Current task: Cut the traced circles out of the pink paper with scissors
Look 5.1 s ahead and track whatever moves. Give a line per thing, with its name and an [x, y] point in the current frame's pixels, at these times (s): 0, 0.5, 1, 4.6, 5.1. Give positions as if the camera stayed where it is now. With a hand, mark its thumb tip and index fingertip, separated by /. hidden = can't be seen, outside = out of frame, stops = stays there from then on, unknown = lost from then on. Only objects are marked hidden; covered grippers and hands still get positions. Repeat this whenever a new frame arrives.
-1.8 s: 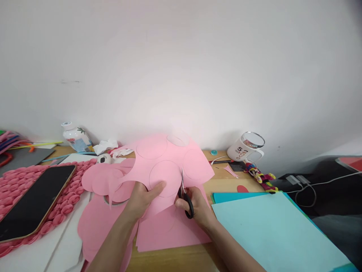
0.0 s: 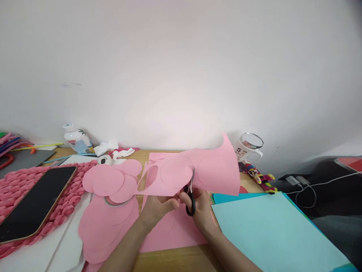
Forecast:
black-handled scissors: [191, 195] [180, 198] [185, 194] [186, 194] [184, 196]
pink paper sheet with traced circles and cut-out holes: [184, 172] [178, 172] [173, 172] stops
right hand: [178, 191]/[181, 197] [174, 197]/[169, 199] [176, 195]/[176, 194] [177, 193]/[179, 195] [173, 196]/[175, 197]

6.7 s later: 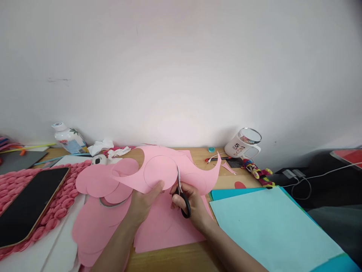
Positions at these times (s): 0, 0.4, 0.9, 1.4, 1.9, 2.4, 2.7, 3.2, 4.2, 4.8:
left hand: [164, 182]/[160, 178] [166, 185]/[165, 185] [167, 186]/[165, 185] [167, 186]/[165, 185] [166, 186]/[163, 190] [165, 183]/[160, 187] [168, 183]/[164, 193] [170, 188]/[168, 192] [169, 187]/[165, 194] [167, 185]/[161, 195]

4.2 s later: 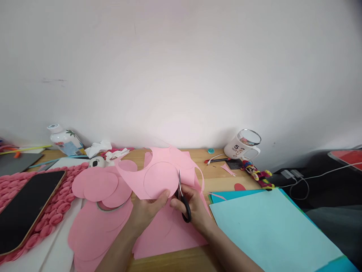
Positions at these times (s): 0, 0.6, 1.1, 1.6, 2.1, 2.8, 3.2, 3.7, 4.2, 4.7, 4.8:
left hand: [168, 191]/[164, 197] [166, 189]/[160, 199] [166, 188]/[161, 195] [164, 188]/[157, 179] [166, 188]/[159, 179] [164, 188]/[159, 180] [163, 187]/[159, 182] [166, 187]/[159, 177] [166, 189]/[161, 180] stops

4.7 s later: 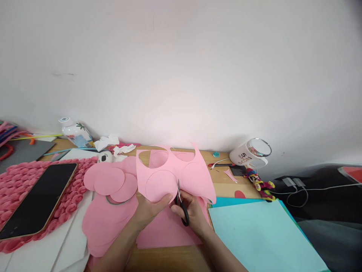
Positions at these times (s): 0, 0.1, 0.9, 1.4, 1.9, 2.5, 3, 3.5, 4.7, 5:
left hand: [171, 193]/[167, 185] [171, 194]/[166, 183] [170, 193]/[165, 179] [168, 192]/[161, 177] [169, 192]/[165, 189] [169, 194]/[165, 180] [169, 195]/[165, 178] [169, 196]/[163, 177] unknown

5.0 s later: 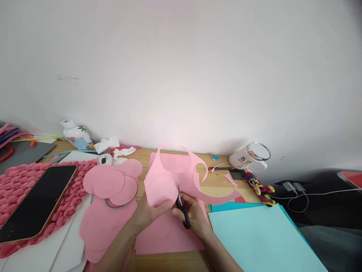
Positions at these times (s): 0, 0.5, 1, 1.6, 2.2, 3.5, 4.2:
left hand: [171, 199]/[169, 181] [171, 199]/[169, 181] [171, 199]/[169, 182] [169, 197]/[170, 183] [169, 196]/[166, 198] [169, 197]/[170, 185] [167, 197]/[167, 189]

